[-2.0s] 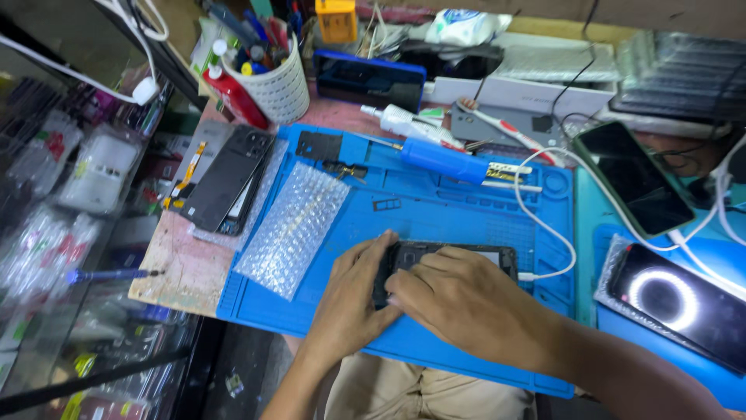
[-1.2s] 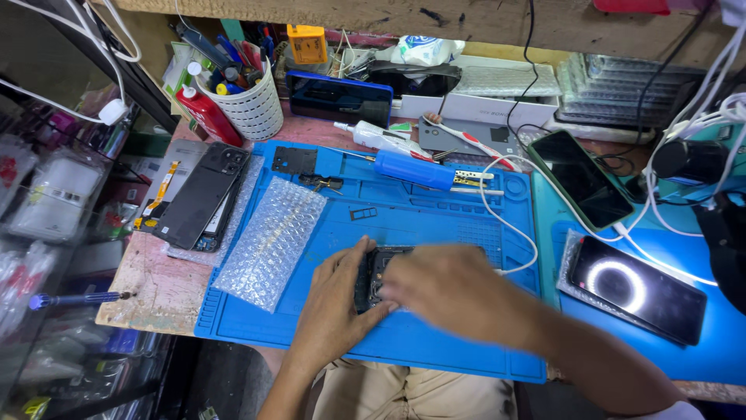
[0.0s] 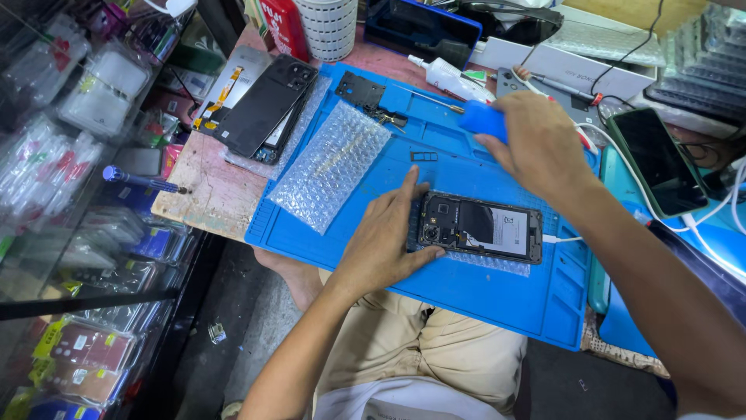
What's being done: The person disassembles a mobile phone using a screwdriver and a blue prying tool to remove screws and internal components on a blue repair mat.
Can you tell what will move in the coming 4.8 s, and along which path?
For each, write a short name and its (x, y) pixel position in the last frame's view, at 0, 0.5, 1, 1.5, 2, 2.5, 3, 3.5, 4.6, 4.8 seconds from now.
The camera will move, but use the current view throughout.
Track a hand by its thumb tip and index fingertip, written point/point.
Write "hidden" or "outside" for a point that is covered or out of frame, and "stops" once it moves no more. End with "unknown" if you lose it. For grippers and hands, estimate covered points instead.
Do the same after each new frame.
blue rotary tool with metal rod: (484, 119) (539, 210) (523, 209) (507, 227) (504, 229) (504, 228) (507, 227) (508, 226) (499, 223) (497, 223)
left hand: (440, 257)/(409, 166) (437, 250)/(419, 191) (432, 247)/(421, 211) stops
right hand: (481, 142)/(498, 104) (547, 227)/(538, 192) (520, 240)/(518, 183) (517, 264)/(507, 206) (518, 264)/(503, 208) (516, 264)/(500, 207) (520, 261)/(502, 208) (522, 258)/(501, 205) (508, 255)/(496, 200) (506, 254)/(497, 201)

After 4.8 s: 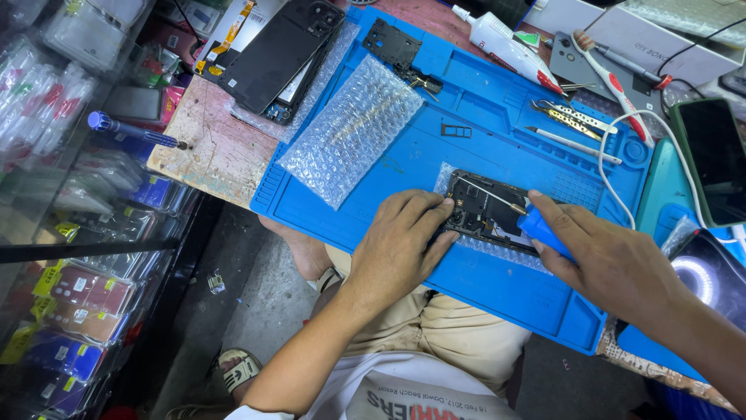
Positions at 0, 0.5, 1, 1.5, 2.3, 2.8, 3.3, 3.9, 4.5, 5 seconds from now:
blue rotary tool with metal rod: (537, 225) (538, 250) (542, 336) (550, 235) (544, 238) (548, 242) (543, 237) (549, 243) (555, 251) (560, 254)
left hand: (454, 238)/(449, 203) (455, 246)/(447, 203) (421, 345)/(414, 336) (334, 221)/(329, 207) (457, 246)/(445, 149) stops
right hand: (534, 253)/(534, 194) (548, 279)/(543, 225) (572, 360)/(544, 315) (555, 264)/(562, 209) (540, 269)/(555, 213) (541, 270)/(562, 215) (541, 264)/(556, 213) (544, 272)/(562, 220) (550, 278)/(569, 226) (551, 281)/(575, 226)

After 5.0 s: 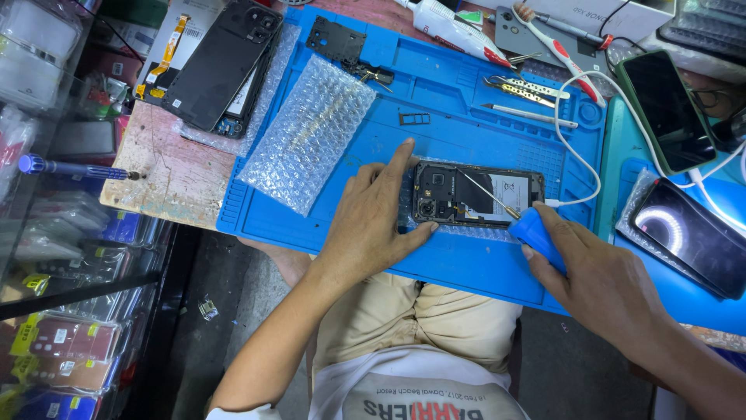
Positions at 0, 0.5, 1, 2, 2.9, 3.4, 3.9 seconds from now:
blue rotary tool with metal rod: (530, 230) (521, 221) (511, 215) (554, 342) (525, 223) (515, 230) (526, 231)
opened phone with exposed battery: (478, 197) (480, 196) (481, 196) (489, 193) stops
left hand: (431, 233)/(403, 139) (431, 232)/(404, 139) (436, 234)/(399, 136) (446, 356)/(443, 353) (415, 252)/(402, 199) (466, 238)/(436, 163) (467, 240)/(437, 168)
right hand: (526, 257)/(541, 200) (519, 248)/(529, 195) (513, 248)/(518, 192) (575, 369)/(553, 309) (521, 250)/(531, 194) (510, 255)/(521, 199) (519, 256)/(532, 198)

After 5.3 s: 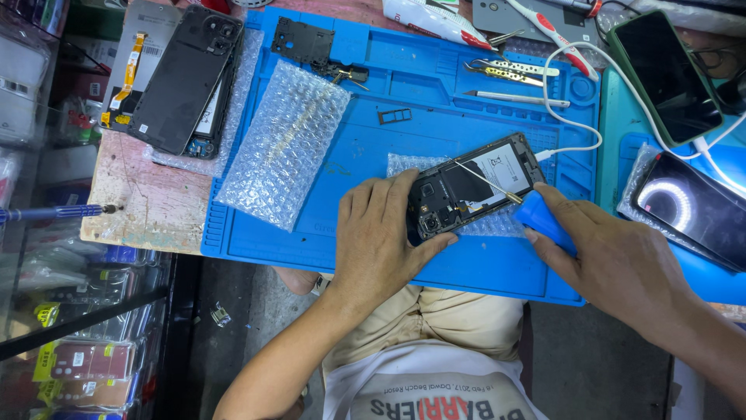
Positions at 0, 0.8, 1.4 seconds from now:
opened phone with exposed battery: (476, 187) (477, 188) (462, 195)
left hand: (453, 243)/(413, 170) (451, 243)/(414, 169) (437, 249)/(398, 171)
right hand: (533, 244)/(545, 184) (519, 245)/(524, 182) (541, 235)/(548, 178)

